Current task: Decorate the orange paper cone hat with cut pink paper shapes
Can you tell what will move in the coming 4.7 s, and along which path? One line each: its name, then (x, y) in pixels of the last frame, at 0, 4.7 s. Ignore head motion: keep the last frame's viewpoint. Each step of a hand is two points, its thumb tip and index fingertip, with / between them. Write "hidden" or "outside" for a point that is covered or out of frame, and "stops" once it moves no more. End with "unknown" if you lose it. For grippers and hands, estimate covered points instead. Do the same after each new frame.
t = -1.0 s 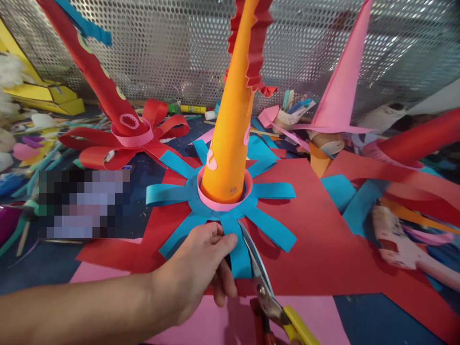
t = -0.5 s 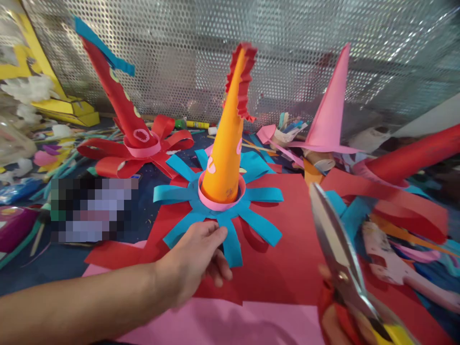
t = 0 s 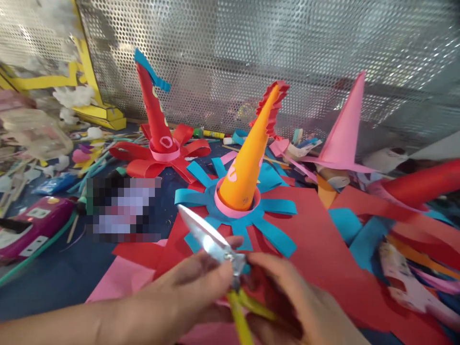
scissors with yellow and red handles: (234, 265) (256, 250)
left hand: (232, 261)/(241, 247) (102, 305)/(142, 289)
right hand: (252, 309)/(245, 261) (233, 263)/(232, 242)

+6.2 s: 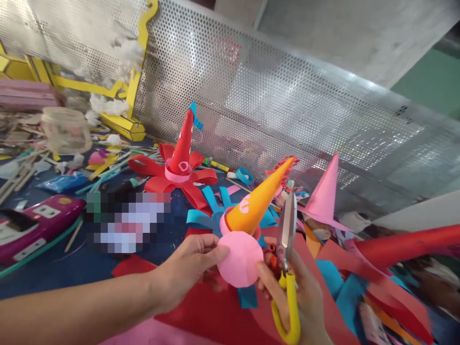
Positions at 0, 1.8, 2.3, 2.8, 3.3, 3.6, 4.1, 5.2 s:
scissors with yellow and red handles: (283, 264) hidden hidden (196, 300) stops
pink paper circle: (240, 259) (229, 230) (222, 224) (225, 227) (256, 307) (242, 279) (230, 258) (253, 227)
orange paper cone hat with blue looped brim: (250, 209) (250, 209) (250, 209) (255, 197) (253, 216) (255, 221) (258, 215) (266, 208)
left hand: (231, 246)/(234, 261) (216, 230)/(216, 233) (213, 225)/(211, 227) (216, 228)/(214, 232) (232, 288)/(236, 299) (222, 262)/(226, 273) (215, 248)/(218, 252) (242, 222)/(245, 214)

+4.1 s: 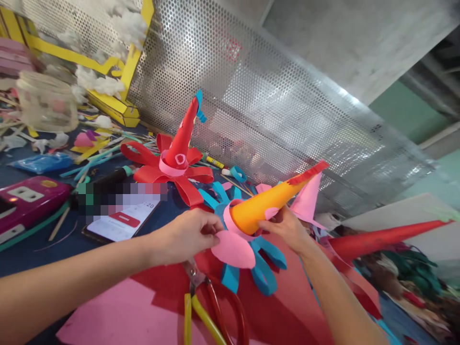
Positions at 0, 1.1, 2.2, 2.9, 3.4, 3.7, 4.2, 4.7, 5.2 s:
pink paper circle: (233, 249) (250, 222) (241, 257) (245, 246) (224, 310) stops
orange paper cone hat with blue looped brim: (257, 211) (264, 204) (259, 210) stops
left hand: (218, 240)/(220, 244) (238, 217)/(241, 209) (231, 238)/(228, 250) (226, 228)/(220, 230) (235, 239)/(227, 246) (252, 244)/(232, 243) (251, 244)/(226, 245) (249, 245)/(225, 246) (251, 239)/(236, 237)
right hand: (258, 219)/(261, 199) (260, 229)/(270, 213) (262, 257)/(261, 265) (262, 246)/(260, 254) (244, 272)/(242, 273) (258, 253)/(250, 249) (250, 245)/(256, 254) (248, 249)/(256, 253) (265, 247)/(257, 235)

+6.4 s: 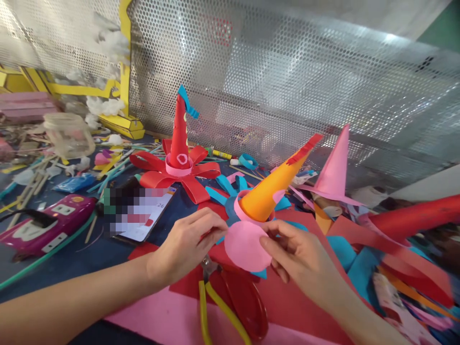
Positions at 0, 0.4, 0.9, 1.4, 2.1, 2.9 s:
pink paper circle: (248, 245) (250, 236) (228, 272) (224, 284) (231, 301) (234, 256)
left hand: (220, 229)/(224, 233) (227, 236)/(208, 250) (225, 246)/(203, 252) (224, 258)/(205, 257) (227, 265)/(224, 272) (227, 247)/(223, 246)
right hand: (260, 237)/(259, 241) (266, 226)/(252, 212) (234, 243)/(249, 264) (224, 249)/(236, 265) (238, 258)/(249, 282) (281, 263)/(266, 260)

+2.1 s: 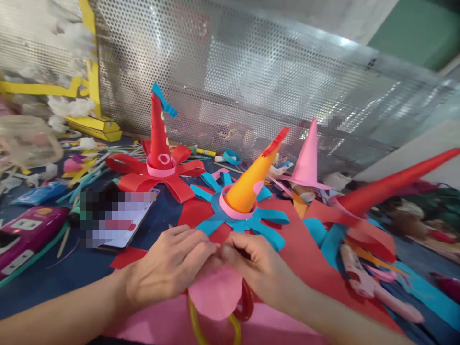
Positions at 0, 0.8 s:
pink paper circle: (215, 287) (221, 246)
left hand: (211, 256)/(209, 263) (210, 239)/(208, 239)
right hand: (221, 248)/(233, 268) (259, 247)/(247, 246)

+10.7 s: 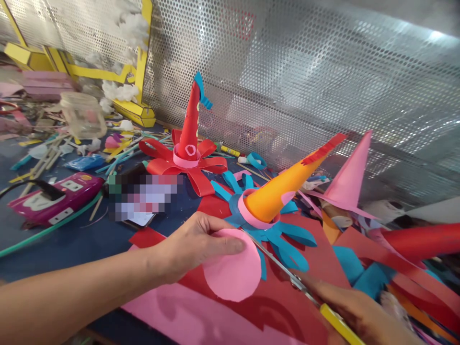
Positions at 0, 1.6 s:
pink paper circle: (232, 265) (229, 276)
left hand: (246, 245)/(246, 254) (244, 255)/(243, 266)

